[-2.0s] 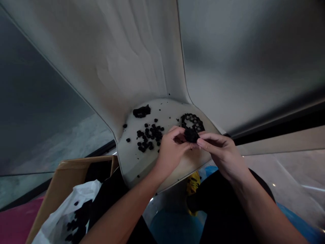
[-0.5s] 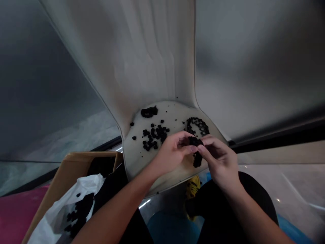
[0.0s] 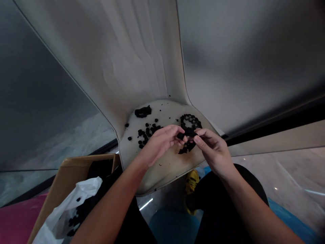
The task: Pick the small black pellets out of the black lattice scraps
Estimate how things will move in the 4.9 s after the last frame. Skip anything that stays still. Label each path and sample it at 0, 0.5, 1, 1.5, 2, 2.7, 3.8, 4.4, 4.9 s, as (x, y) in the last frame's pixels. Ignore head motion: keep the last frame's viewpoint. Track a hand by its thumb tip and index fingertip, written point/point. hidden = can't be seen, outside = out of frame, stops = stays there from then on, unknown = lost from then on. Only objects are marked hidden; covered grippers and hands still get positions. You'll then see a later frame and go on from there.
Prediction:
black lattice scrap strip: (189, 139) (219, 136) (186, 140) (182, 138) (186, 140) (198, 139) (209, 131) (182, 141) (181, 141)
left hand: (186, 133)/(184, 134) (156, 122)/(162, 120) (174, 130)/(174, 127) (183, 135)/(181, 135) (191, 143)/(184, 136) (183, 135)/(179, 134) (183, 169)/(192, 168) (191, 144)/(183, 143) (183, 140)/(181, 139)
right hand: (194, 137)/(192, 139) (213, 133)/(215, 138) (184, 138)/(188, 138) (178, 142)/(183, 132) (185, 137)/(187, 137) (199, 135)/(202, 134) (212, 122)/(215, 127) (176, 144)/(179, 142) (181, 132)/(182, 147)

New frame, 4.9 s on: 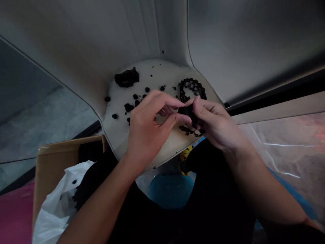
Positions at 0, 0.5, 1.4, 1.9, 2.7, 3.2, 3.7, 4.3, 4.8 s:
black lattice scrap strip: (189, 114) (193, 98) (193, 91) (193, 91) hidden hidden hidden hidden hidden
crumpled black rubber scrap: (127, 77) (127, 77) (127, 77) (120, 65) (172, 94) (201, 81) (189, 96) (190, 103) (196, 101)
left hand: (191, 112)/(189, 112) (146, 103)/(144, 102) (124, 86)/(131, 77) (126, 59)/(116, 66) (183, 108)/(174, 111) (199, 89)/(185, 84) (192, 95)/(181, 94) (197, 101)/(187, 97) (195, 100)/(206, 95)
right hand: (190, 100)/(188, 122) (190, 87)/(193, 84) (146, 96)/(145, 95) (134, 80)/(136, 76) (177, 93)/(178, 82) (192, 97)/(177, 82) (183, 102)/(183, 96) (188, 80)/(191, 93) (200, 69)/(204, 82)

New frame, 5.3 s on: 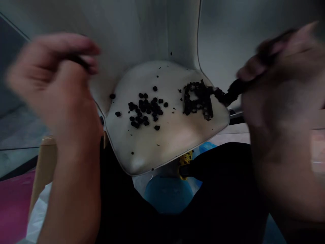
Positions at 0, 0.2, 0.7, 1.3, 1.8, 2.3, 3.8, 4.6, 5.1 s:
crumpled black rubber scrap: (241, 85) (202, 89) (189, 91) (188, 101) (192, 97) (187, 104) (185, 105) (184, 107) (179, 100)
right hand: outside/(239, 14) (207, 60)/(204, 55) (184, 96)/(198, 48) (175, 113)/(180, 87) (177, 106)/(181, 104) (175, 117)/(178, 114) (162, 122)/(172, 109) (163, 111)/(172, 107) (163, 101)/(163, 92)

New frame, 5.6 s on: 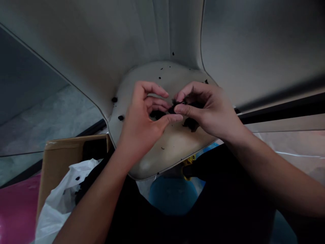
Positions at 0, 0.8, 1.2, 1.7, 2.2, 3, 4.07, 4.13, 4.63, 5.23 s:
crumpled black rubber scrap: (187, 112) (201, 98) (194, 111) (186, 113) (194, 105) (193, 114) (208, 116) (207, 114) (218, 115) (239, 99)
left hand: (187, 114)/(163, 97) (151, 107)/(155, 104) (187, 104)/(182, 101) (172, 93)/(175, 96) (187, 102)/(183, 102) (205, 111)/(189, 110) (210, 105)/(200, 114) (208, 106)/(197, 110) (200, 103)/(189, 93) (180, 106)/(176, 96)
right hand: (166, 107)/(176, 106) (185, 99)/(197, 85) (174, 115)/(178, 95) (188, 121)/(188, 114) (185, 107)/(186, 107) (183, 120)/(195, 121) (190, 105)/(203, 115) (190, 105)/(204, 115) (204, 99)/(215, 108) (208, 91)/(208, 95)

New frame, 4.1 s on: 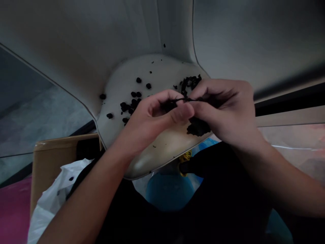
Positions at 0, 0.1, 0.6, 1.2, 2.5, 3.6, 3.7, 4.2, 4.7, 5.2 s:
crumpled black rubber scrap: (196, 112) (195, 110) (206, 110) (227, 92) (180, 100) (188, 131) (188, 133) (180, 121) (178, 115) (173, 105)
left hand: (195, 100)/(188, 110) (195, 101)/(185, 106) (187, 98)/(176, 87) (166, 102)/(163, 91) (180, 88)/(174, 99) (208, 142)/(195, 145) (207, 148)/(195, 148) (187, 125)/(185, 116) (197, 118)/(188, 113) (186, 109)/(177, 101)
right hand: (177, 101)/(191, 111) (177, 100)/(192, 112) (192, 94)/(204, 103) (192, 84)/(195, 89) (173, 107)/(180, 108) (185, 142)/(199, 143) (185, 148)/(198, 146) (183, 132)/(188, 132) (181, 119)/(195, 126) (183, 112)/(188, 111)

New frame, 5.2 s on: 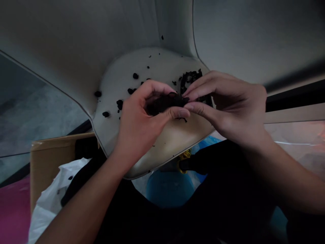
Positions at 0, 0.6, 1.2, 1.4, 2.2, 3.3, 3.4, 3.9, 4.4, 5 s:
crumpled black rubber scrap: (172, 103) (179, 109) (189, 118) (193, 116) (186, 102) (208, 103) (210, 105) (214, 79) (182, 87) (175, 86)
left hand: (186, 107)/(176, 99) (190, 120)/(191, 107) (199, 123)/(194, 122) (196, 122)/(194, 123) (206, 101)/(187, 97) (199, 107)/(174, 142) (204, 120)/(171, 151) (169, 115)/(173, 105) (176, 77)/(198, 119) (194, 96)/(197, 97)
right hand: (182, 110)/(187, 110) (192, 108)/(195, 113) (192, 112)/(210, 112) (202, 105)/(208, 106) (195, 106)/(206, 108) (203, 82)/(209, 79) (208, 81)/(215, 76) (216, 72)/(221, 67) (185, 91)/(192, 86) (186, 122)/(189, 97)

